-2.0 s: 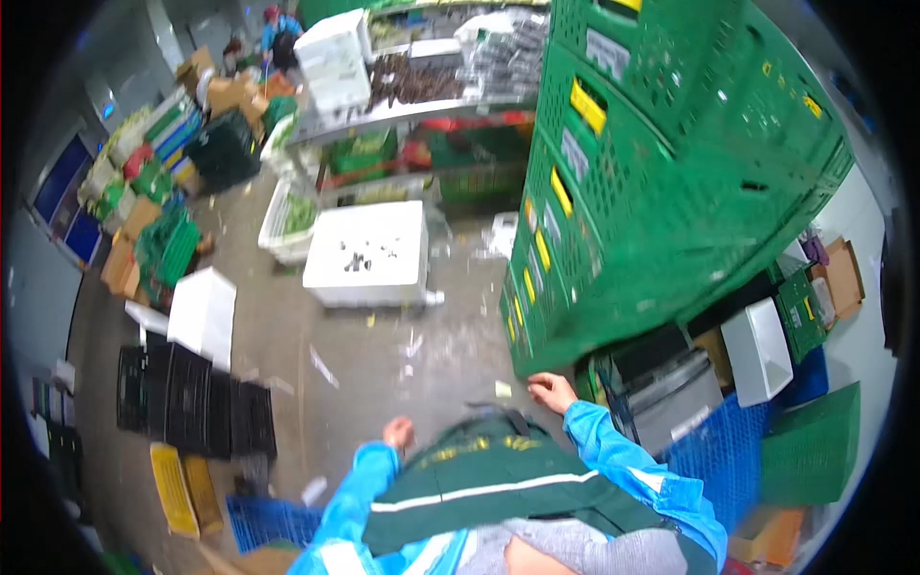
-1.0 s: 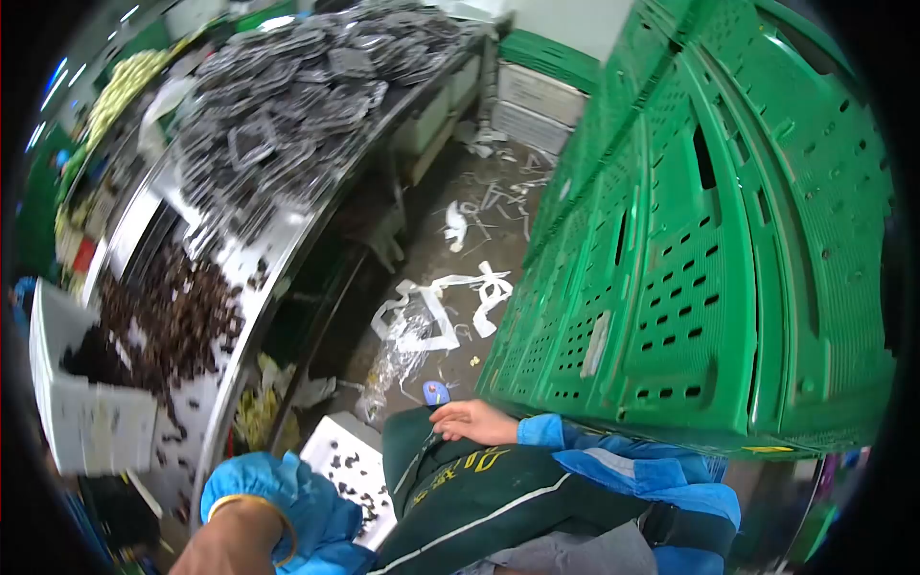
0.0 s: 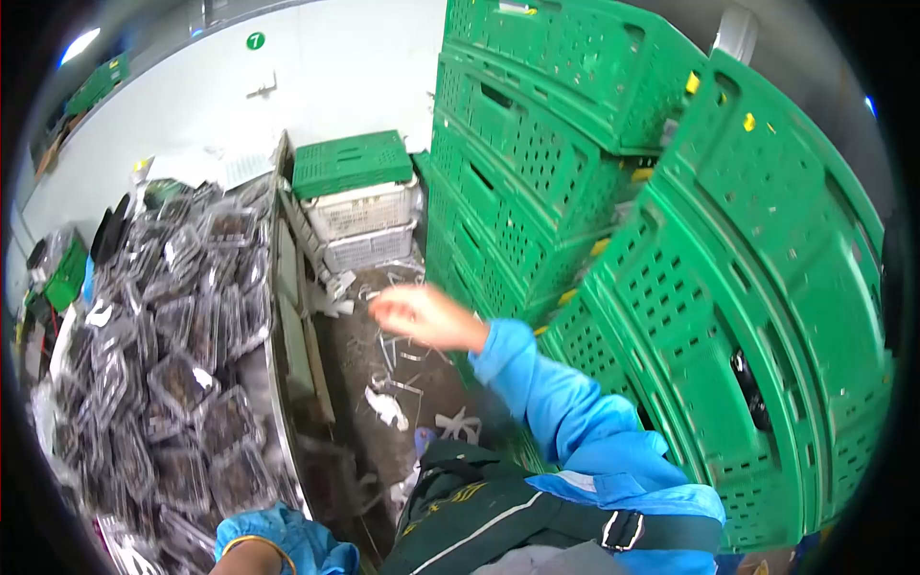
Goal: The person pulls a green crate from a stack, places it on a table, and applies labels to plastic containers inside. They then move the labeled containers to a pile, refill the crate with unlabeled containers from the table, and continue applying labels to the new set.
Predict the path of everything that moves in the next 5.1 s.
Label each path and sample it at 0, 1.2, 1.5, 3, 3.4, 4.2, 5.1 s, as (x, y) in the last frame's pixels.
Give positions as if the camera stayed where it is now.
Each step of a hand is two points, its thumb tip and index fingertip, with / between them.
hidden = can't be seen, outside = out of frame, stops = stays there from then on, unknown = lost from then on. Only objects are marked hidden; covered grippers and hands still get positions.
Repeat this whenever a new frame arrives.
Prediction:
green folding plastic crate: hidden (393, 50) (350, 82) (346, 150) stops
long white strip of product labels: hidden (297, 212) (297, 212) (311, 179) (310, 194) (312, 198) (327, 175)
white and green product label: hidden hidden hidden hidden (326, 145) (304, 164) (306, 162)
right hand: (383, 322)/(374, 310) outside (343, 35)/(337, 27) (314, 138)/(310, 138) (319, 119)/(317, 120) (302, 150)/(299, 149) (328, 137)/(323, 136)

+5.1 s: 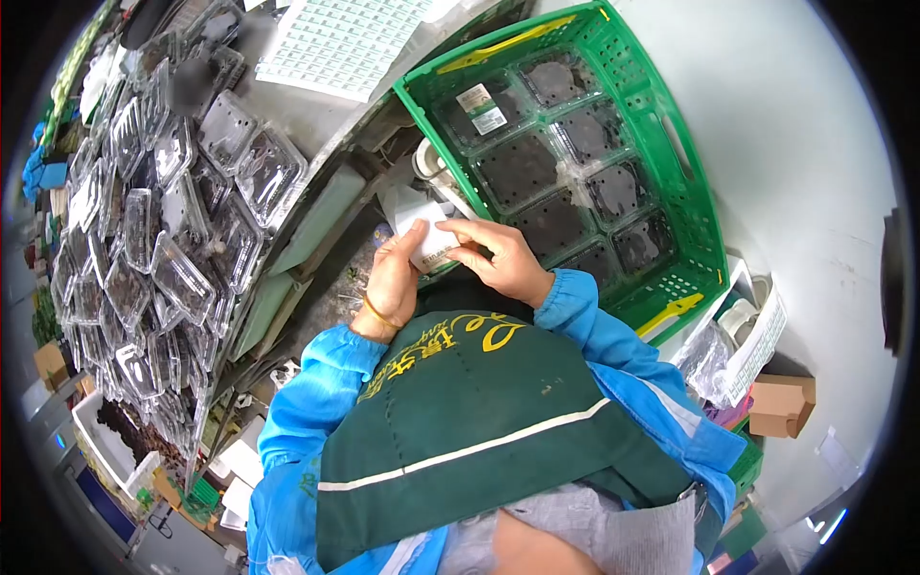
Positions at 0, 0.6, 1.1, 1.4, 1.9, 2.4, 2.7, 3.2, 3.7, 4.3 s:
long white strip of product labels: (427, 241) (413, 267) (407, 252) (414, 252) (427, 295) (428, 272) (442, 264) (426, 272) (426, 273) (418, 269)
left hand: (418, 225)/(438, 222) (388, 254)/(428, 253) (398, 241)/(414, 234) (402, 241)/(425, 238) (417, 342)/(470, 340) (430, 268)/(453, 272) (379, 248)/(402, 249) (451, 305)/(461, 304) (434, 255)/(451, 257) (443, 320)/(451, 317)
right hand: (455, 255)/(445, 240) (520, 159)/(521, 149) (449, 265)/(433, 230) (447, 281)/(442, 273) (545, 223)/(551, 207) (471, 313)/(465, 297) (544, 278)/(544, 272) (584, 273)/(592, 259) (477, 308)/(472, 298) (640, 243)/(649, 223)

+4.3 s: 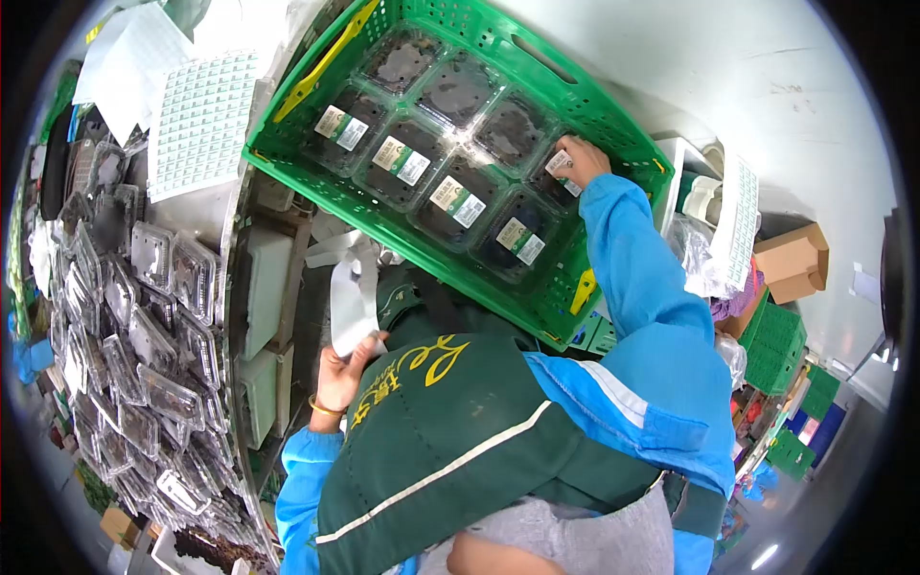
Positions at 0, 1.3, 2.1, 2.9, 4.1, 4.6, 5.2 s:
long white strip of product labels: (354, 299) (361, 325) (323, 306) (358, 294) (361, 288) (352, 266) (325, 215)
white and green product label: hidden hidden (422, 172) (456, 91) stops
left hand: (370, 342)/(380, 335) (371, 375)/(381, 353) (254, 322)/(274, 308) (301, 297)/(320, 285) (275, 308)/(292, 295) (268, 282)/(277, 268) (200, 263)/(195, 253)
right hand: (559, 172)/(559, 148) (500, 131)/(497, 110) (414, 142)/(409, 136) (342, 310)/(322, 301) (307, 282)/(285, 274) (263, 283)/(257, 282) (230, 216)/(226, 192)

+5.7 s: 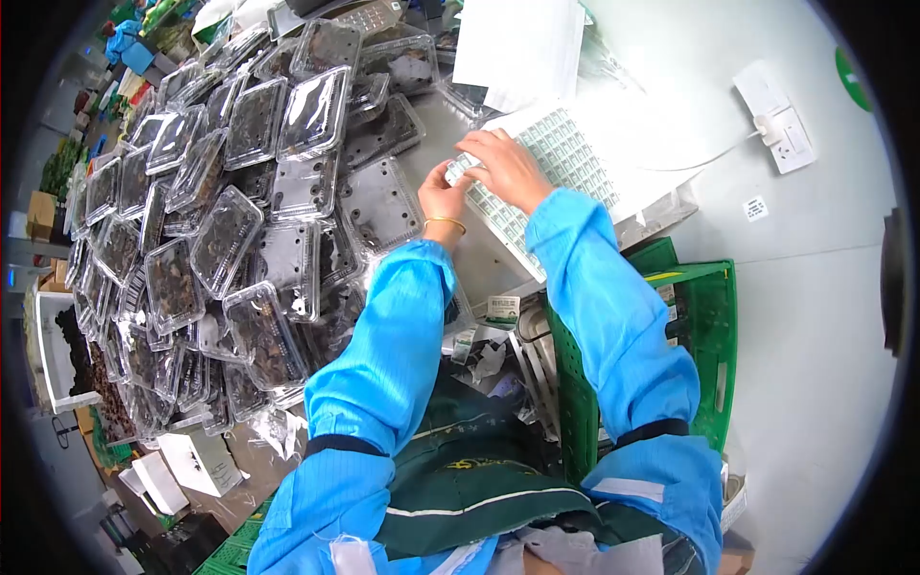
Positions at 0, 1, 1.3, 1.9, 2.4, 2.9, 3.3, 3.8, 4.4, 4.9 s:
sheet of small green stickers: (539, 180) (551, 195) (603, 296) (582, 384) (566, 388) (570, 405) (541, 408) (540, 415) (545, 419) (554, 422)
small green sticker: hidden hidden (682, 325) (683, 314) (684, 306) stops
small green sticker: hidden hidden hidden hidden hidden hidden hidden (656, 386) (632, 373) (631, 373)
left hand: (468, 172)/(451, 160) (523, 173)/(519, 133) (644, 289)/(621, 199) (567, 330)/(573, 289) (543, 332)/(547, 319) (570, 321)/(568, 319) (542, 335)/(537, 333) (540, 344)/(535, 339) (539, 352)/(535, 347) (550, 359)/(546, 352)
right hand: (468, 168)/(464, 149) (625, 318)/(637, 310) (679, 312)/(681, 312) (708, 345)/(694, 335) (656, 373)/(657, 360) (676, 381)/(670, 381) (638, 389)/(636, 382) (660, 389)/(659, 384) (636, 375)/(639, 374) (646, 416)/(644, 409)

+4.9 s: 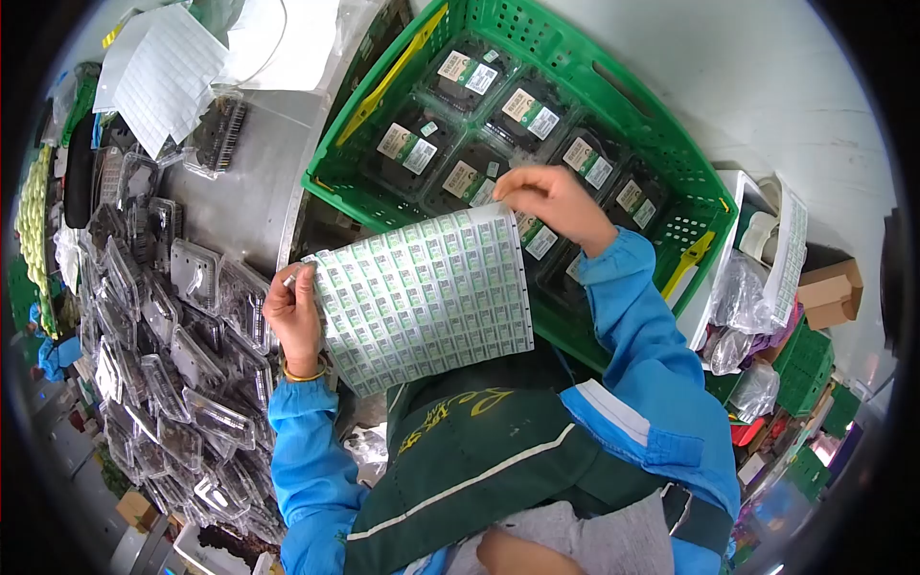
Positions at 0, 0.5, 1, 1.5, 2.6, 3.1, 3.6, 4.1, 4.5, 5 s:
sheet of small green stickers: (420, 299) (430, 313) (438, 316) (435, 313) (456, 314) (462, 319) (474, 333) (381, 235) (242, 122) (242, 122)
small green sticker: hidden hidden hidden hidden hidden (650, 185) (665, 201) (665, 201) hidden hidden
small green sticker: hidden hidden hidden hidden hidden hidden hidden (591, 214) (604, 243) hidden
left hand: (309, 269)/(307, 265) (325, 266)/(322, 263) (331, 278)/(329, 277) (326, 280)/(325, 276) (354, 267)/(355, 264) (365, 270)/(366, 266) (391, 276)/(387, 271) (248, 230)/(261, 241) (228, 214)/(211, 214) (249, 402)/(234, 398)
right hand: (505, 211)/(499, 205) (490, 224)/(471, 198) (558, 94)/(567, 77) (549, 211)/(554, 205) (607, 141)/(617, 131) (646, 183)/(653, 184) (510, 263)/(502, 252) (603, 221)/(598, 215) (604, 242)/(610, 240) (337, 243)/(328, 224)

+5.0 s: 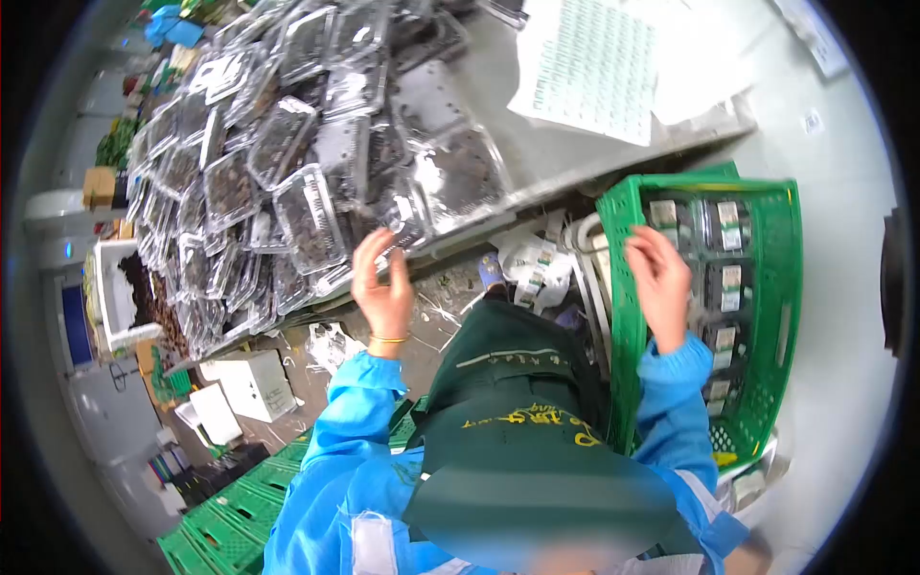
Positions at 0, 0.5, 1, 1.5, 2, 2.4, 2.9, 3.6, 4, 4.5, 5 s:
clear clamshell container of dark mushrooms: (359, 32) (341, 27) (383, 22) (713, 280) (735, 233) stops
clear clamshell container of dark mushrooms: (309, 218) (304, 211) (313, 200) (316, 187) (627, 337) (722, 363) (730, 344) (730, 344) (730, 344) (728, 383) (727, 375)
clear clamshell container of dark mushrooms: (280, 142) (280, 142) (280, 142) (280, 142) (280, 142) (280, 142) (277, 134) (292, 139) (285, 128) (610, 233) (717, 435)
clear clamshell container of dark mushrooms: (354, 86) (354, 86) (354, 86) (354, 86) (354, 86) (354, 86) (354, 86) (394, 62) (714, 303) (727, 314) (727, 314)
left hand: (396, 252)/(391, 235) (344, 239)/(274, 226) (339, 226)/(283, 204) (297, 182)/(318, 182) (655, 331)/(648, 306) (641, 217)/(641, 207) (281, 164)/(244, 148) (271, 143)/(263, 130) (259, 124)/(267, 124) (613, 205)/(630, 164) (718, 371)/(697, 378)
right hand: (633, 251)/(637, 232) (382, 36)/(416, 25) (409, 26)/(423, 12) (757, 259)/(752, 249) (675, 332)/(677, 258) (727, 391)/(720, 376) (514, 127)/(517, 105) (405, 50)/(432, 36) (748, 344)/(755, 330) (740, 398)/(761, 407) (716, 458)/(724, 461)

